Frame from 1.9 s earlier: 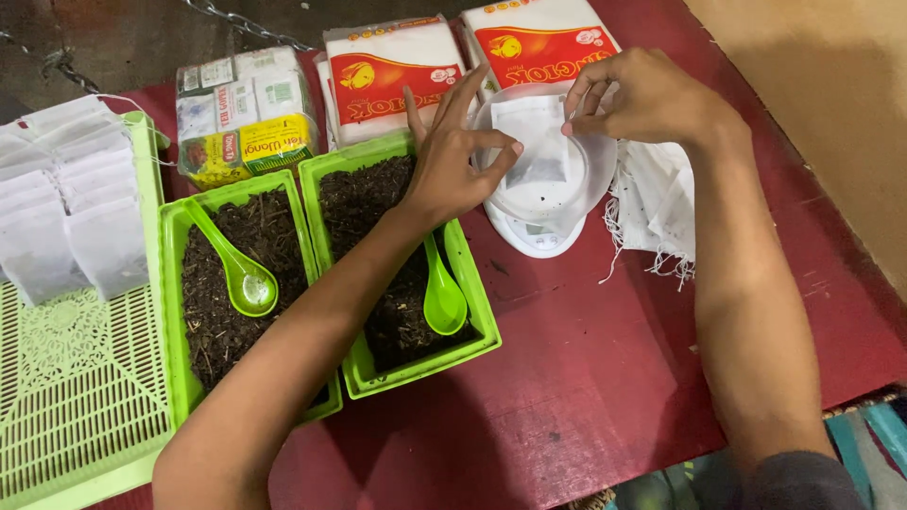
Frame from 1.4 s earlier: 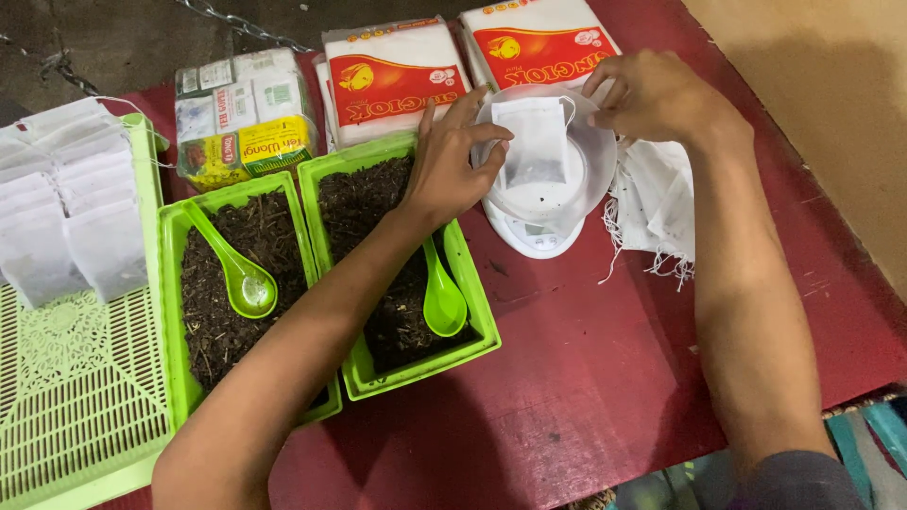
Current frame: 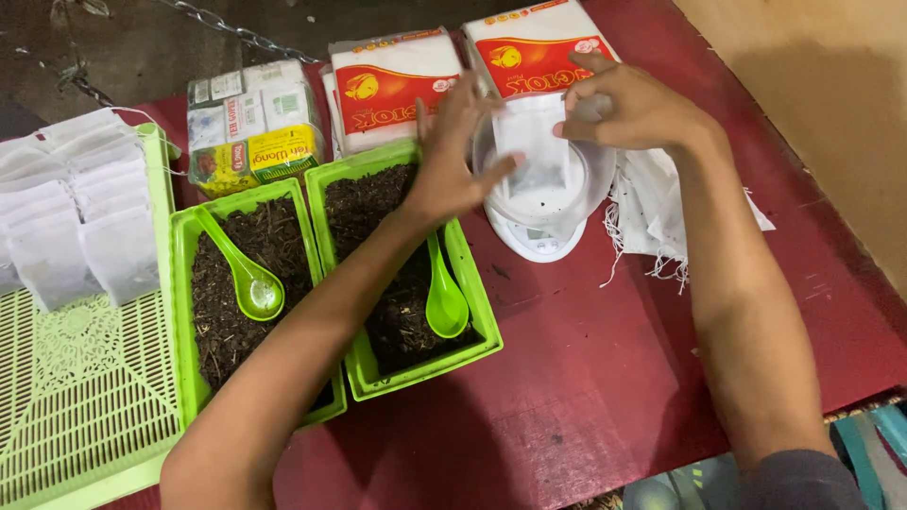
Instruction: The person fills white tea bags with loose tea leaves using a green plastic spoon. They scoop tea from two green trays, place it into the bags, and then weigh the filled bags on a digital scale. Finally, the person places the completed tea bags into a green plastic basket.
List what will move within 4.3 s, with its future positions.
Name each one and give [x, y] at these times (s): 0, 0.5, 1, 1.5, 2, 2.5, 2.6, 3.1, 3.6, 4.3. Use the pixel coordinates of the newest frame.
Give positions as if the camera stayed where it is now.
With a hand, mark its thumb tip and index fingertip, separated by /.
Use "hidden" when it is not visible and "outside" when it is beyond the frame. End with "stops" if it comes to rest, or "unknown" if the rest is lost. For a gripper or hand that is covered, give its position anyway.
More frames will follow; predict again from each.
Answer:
filled white tea bag: [531, 142] [518, 92] [454, 120] [342, 191] [99, 212] outside [7, 303] [44, 291] [41, 292] [60, 284]
left hand: [526, 161]/[507, 111] [521, 145]/[518, 116] [458, 163]/[459, 139] [329, 217]/[333, 202] [90, 263]/[83, 237] outside [8, 337]/[3, 300] [53, 313]/[28, 325] [57, 316]/[61, 305] [53, 314]/[70, 298]
right hand: [558, 137]/[572, 135] [552, 81]/[558, 80] [465, 155]/[462, 151] [370, 220]/[362, 213] [118, 224]/[171, 217] outside/[27, 290] [21, 292]/[37, 281] [63, 273]/[46, 233] [90, 269]/[70, 264] [124, 299]/[116, 287]

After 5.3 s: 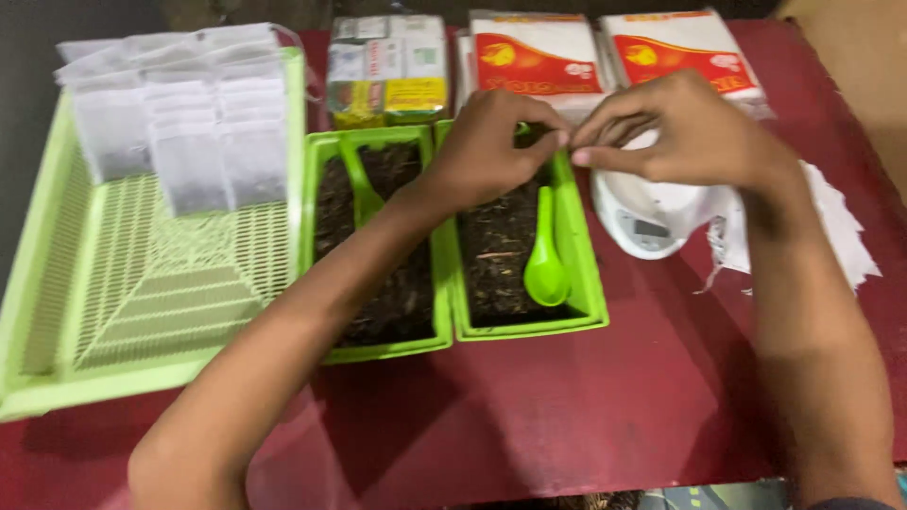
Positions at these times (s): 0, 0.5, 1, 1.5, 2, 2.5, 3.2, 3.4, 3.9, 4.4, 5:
white drawstring tea bag: [792, 237] [792, 237] [801, 240] [771, 197] [784, 176] [746, 128] [497, 109] [474, 114] [466, 128] [452, 108] [446, 108]
left hand: [563, 137]/[576, 138] [770, 168]/[767, 173] [779, 223]/[760, 211] [797, 157]/[793, 155] [796, 143]/[779, 148] [754, 111]/[743, 118] [507, 122]/[469, 130] [483, 147]/[460, 91] [468, 119]/[450, 117] [434, 107]/[430, 107] [428, 96]/[422, 92]
right hand: [581, 165]/[575, 152] [796, 176]/[781, 165] [809, 195]/[803, 187] [805, 180]/[833, 176] [818, 152]/[822, 159] [775, 115]/[761, 89] [514, 112]/[519, 99] [486, 99]/[510, 117] [493, 137]/[479, 92] [461, 163]/[505, 132] [503, 162]/[508, 140]

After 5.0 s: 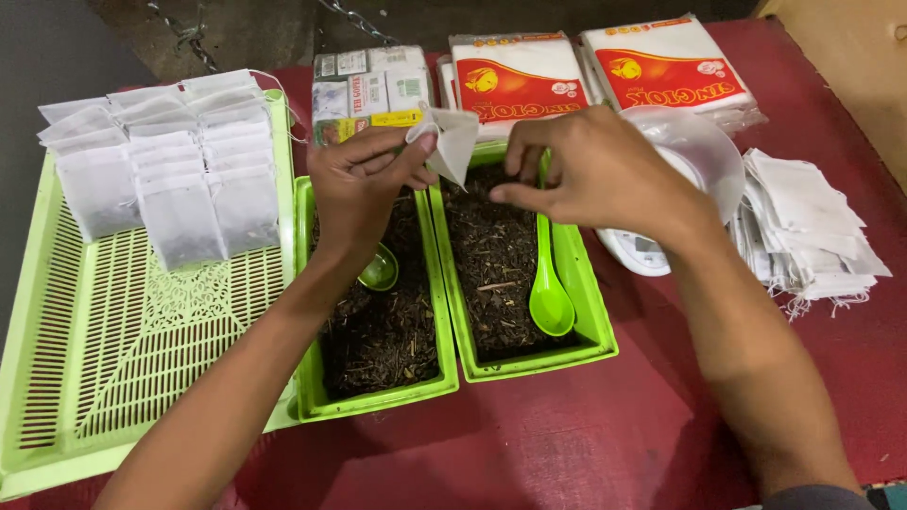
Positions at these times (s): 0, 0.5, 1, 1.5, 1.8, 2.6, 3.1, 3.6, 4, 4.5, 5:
white drawstring tea bag: [448, 144] [458, 142] [483, 167] [477, 166] [479, 173] [481, 181] [480, 182] [481, 182] [479, 181] [489, 193] [491, 190]
green plastic spoon: [548, 286] [549, 294] [559, 274] [553, 289] [554, 275] [525, 265] [513, 273] [524, 248] [553, 173] [572, 100] [558, 103]
left hand: [430, 137]/[424, 132] [436, 140]/[426, 125] [458, 168]/[459, 153] [452, 163]/[451, 149] [456, 167]/[455, 155] [458, 171]/[456, 167] [455, 173]/[455, 164] [459, 173]/[458, 173] [461, 175]/[460, 177] [471, 182]/[471, 179] [473, 182]/[471, 179]
right hand: [509, 201]/[514, 178] [537, 257]/[535, 225] [576, 247]/[579, 234] [568, 295]/[540, 288] [556, 268]/[557, 268] [537, 256]/[526, 247] [526, 256]/[513, 254] [557, 229]/[531, 218] [598, 160]/[585, 136] [613, 97]/[620, 66] [587, 108]/[599, 80]

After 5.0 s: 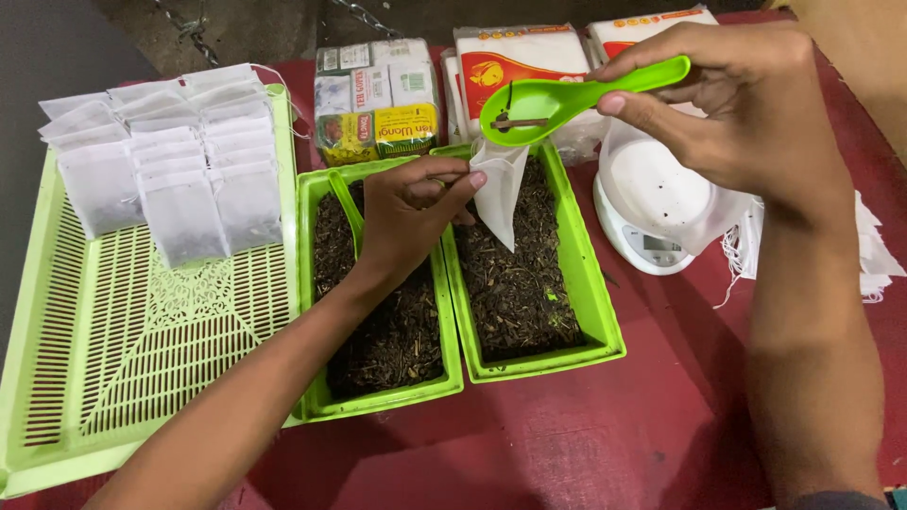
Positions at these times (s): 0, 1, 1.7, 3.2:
white drawstring tea bag: [497, 188] [496, 187] [463, 153] [475, 168]
green plastic spoon: [567, 99] [556, 97] [560, 146] [529, 200]
left hand: [479, 180]/[476, 178] [474, 174]/[472, 170] [441, 151]/[442, 147] [455, 160]/[456, 152]
right hand: [597, 104]/[610, 75] [582, 115]/[590, 94] [573, 137]/[572, 126] [544, 188]/[535, 180]

